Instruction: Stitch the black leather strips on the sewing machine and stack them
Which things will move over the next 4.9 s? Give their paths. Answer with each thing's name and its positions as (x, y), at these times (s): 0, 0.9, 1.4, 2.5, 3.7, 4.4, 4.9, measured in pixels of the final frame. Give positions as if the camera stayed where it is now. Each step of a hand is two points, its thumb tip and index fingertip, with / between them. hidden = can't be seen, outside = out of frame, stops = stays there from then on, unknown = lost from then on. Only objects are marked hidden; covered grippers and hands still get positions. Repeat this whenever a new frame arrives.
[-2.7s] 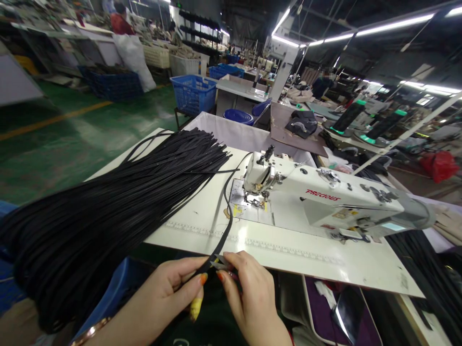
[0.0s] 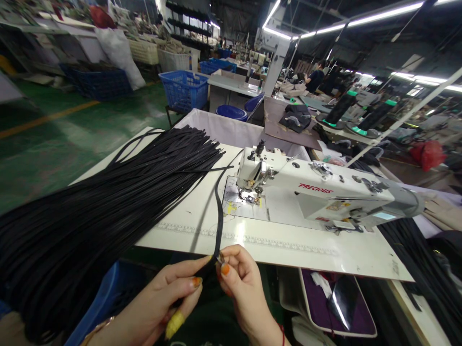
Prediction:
black leather strip: (219, 238) (217, 240) (218, 239) (221, 228) (220, 232) (222, 244) (217, 234)
metal thread snips: (223, 261) (224, 259) (229, 256) (229, 243) (221, 252) (221, 285) (221, 325)
left hand: (205, 276)/(220, 266) (201, 272)/(212, 254) (200, 275)/(212, 254) (209, 267)/(210, 245) (211, 273)/(211, 250) (216, 272)/(220, 251) (213, 260)/(214, 266)
right hand: (224, 264)/(220, 259) (222, 268)/(221, 259) (228, 262)/(226, 254) (228, 249)/(226, 240) (227, 254)/(222, 247) (224, 272)/(213, 267) (200, 317)/(218, 332)

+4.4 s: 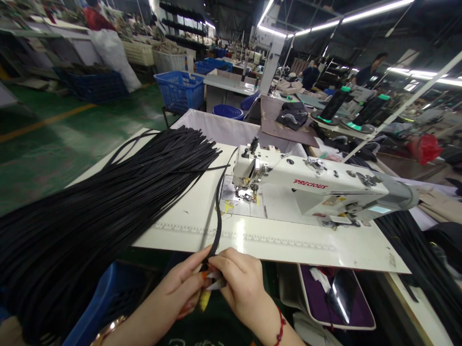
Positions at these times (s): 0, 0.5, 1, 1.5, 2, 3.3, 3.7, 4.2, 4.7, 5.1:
black leather strip: (217, 240) (212, 231) (211, 236) (211, 234) (211, 236) (215, 238) (218, 241) (222, 239) (249, 239) (244, 235)
metal thread snips: (215, 281) (215, 319) (223, 232) (216, 259) (214, 259) (225, 268) (209, 274) (231, 263) (328, 233) (296, 263)
left hand: (211, 268)/(216, 248) (207, 257)/(209, 263) (204, 267)/(210, 264) (200, 269)/(208, 254) (203, 273)/(209, 257) (205, 271)/(214, 259) (205, 276)/(217, 265) (212, 269)/(219, 264) (200, 273)/(210, 264) (212, 260)/(214, 264)
right hand: (219, 268)/(207, 264) (194, 312)/(213, 327) (210, 235)/(207, 246) (218, 267)/(216, 257) (214, 266)/(212, 259) (221, 264)/(217, 267) (216, 265)/(218, 271) (216, 262)/(219, 277) (314, 226)/(315, 238) (283, 254)/(279, 260)

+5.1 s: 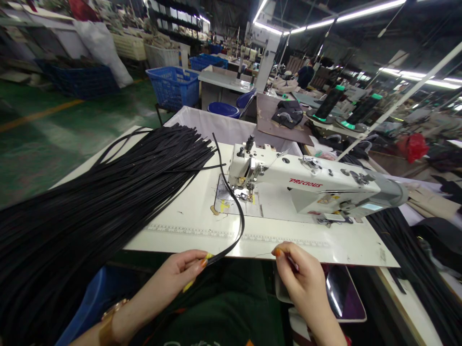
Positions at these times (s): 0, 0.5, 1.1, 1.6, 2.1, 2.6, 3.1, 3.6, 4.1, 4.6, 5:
black leather strip: (240, 235) (239, 238) (237, 247) (197, 225) (189, 232) (185, 229) (185, 231) (188, 233) (192, 236) (198, 235) (201, 233)
metal thread snips: (292, 262) (283, 282) (236, 306) (272, 303) (202, 242) (191, 246) (191, 245) (205, 254) (234, 237) (197, 264) (212, 254)
left hand: (207, 262)/(210, 265) (216, 270)/(217, 275) (203, 284)/(201, 297) (181, 246)/(180, 237) (171, 255)/(176, 254) (171, 255)/(179, 250) (171, 260)/(178, 253) (175, 259)/(181, 256) (176, 262)/(182, 259) (182, 259)/(186, 261) (182, 254)/(184, 260)
right hand: (279, 254)/(274, 261) (265, 279)/(259, 298) (237, 280)/(244, 288) (259, 305)/(260, 317) (188, 241)/(185, 242) (188, 251)/(189, 243) (189, 252)/(190, 244) (196, 254)/(189, 235) (225, 228)/(223, 239) (200, 250)/(192, 250) (202, 251)/(195, 258)

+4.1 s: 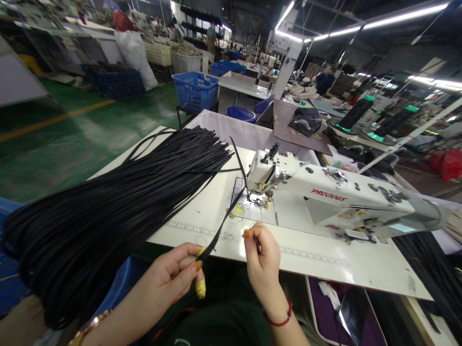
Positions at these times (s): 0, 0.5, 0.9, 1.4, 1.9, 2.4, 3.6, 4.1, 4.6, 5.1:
black leather strip: (216, 238) (222, 238) (225, 236) (217, 233) (220, 240) (226, 239) (231, 238) (231, 238) (228, 237) (252, 221)
metal thread snips: (257, 244) (221, 267) (236, 259) (277, 270) (228, 260) (232, 243) (246, 256) (238, 259) (242, 300) (264, 251)
left hand: (203, 263)/(205, 260) (209, 261)/(209, 263) (208, 255)/(207, 261) (202, 252)/(202, 253) (197, 270)/(205, 267) (196, 268)/(206, 258) (228, 268)/(230, 252) (229, 269)/(232, 255) (238, 251)/(237, 239) (248, 208)/(251, 204)
right hand: (248, 234)/(246, 246) (224, 253)/(217, 252) (226, 255)/(220, 261) (253, 264)/(256, 279) (224, 262)/(217, 256) (213, 247)/(209, 252) (248, 262)/(246, 255) (240, 263)/(237, 259) (230, 297)/(234, 275) (257, 245)/(254, 229)

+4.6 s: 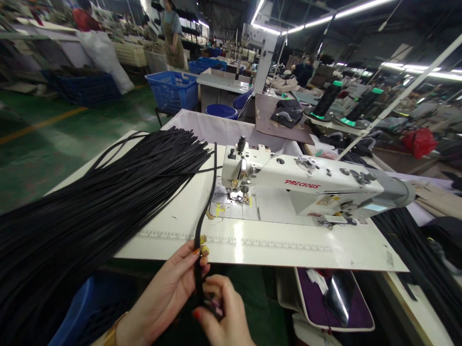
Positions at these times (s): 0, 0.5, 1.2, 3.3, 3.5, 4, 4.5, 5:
black leather strip: (198, 240) (228, 219) (228, 216) (226, 224) (226, 226) (227, 221) (226, 215) (227, 213)
metal thread snips: (215, 305) (239, 250) (238, 225) hidden (254, 284) (234, 274) (235, 267) (237, 261)
left hand: (204, 254)/(205, 242) (226, 206)/(230, 201) stops
right hand: (202, 304)/(207, 280) (230, 244)/(230, 227) (230, 223)/(229, 220) unknown

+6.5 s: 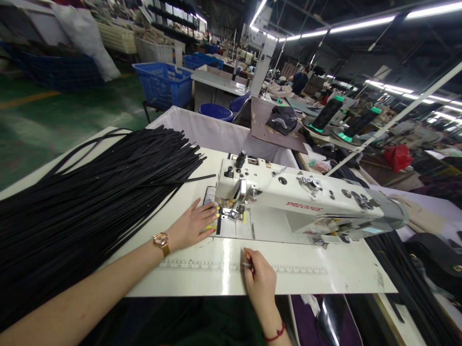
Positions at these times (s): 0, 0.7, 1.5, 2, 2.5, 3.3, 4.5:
black leather strip: (219, 220) (231, 157) hidden hidden (195, 190) (153, 267) (153, 290)
metal thread snips: (248, 264) (246, 264) (245, 265) (244, 266) (245, 266) (190, 244) (204, 245)
left hand: (216, 229)/(220, 218) (216, 225)/(219, 213) (217, 225)/(220, 212) (222, 192)/(226, 192) (183, 190)/(176, 192) (142, 291)/(155, 286) (128, 317)/(142, 320)
right hand: (251, 262)/(244, 252) (249, 260)/(242, 253) (248, 261)/(241, 253) (249, 263)/(241, 255) (250, 265)/(242, 255) (173, 250)/(167, 259) (187, 246)/(184, 255)

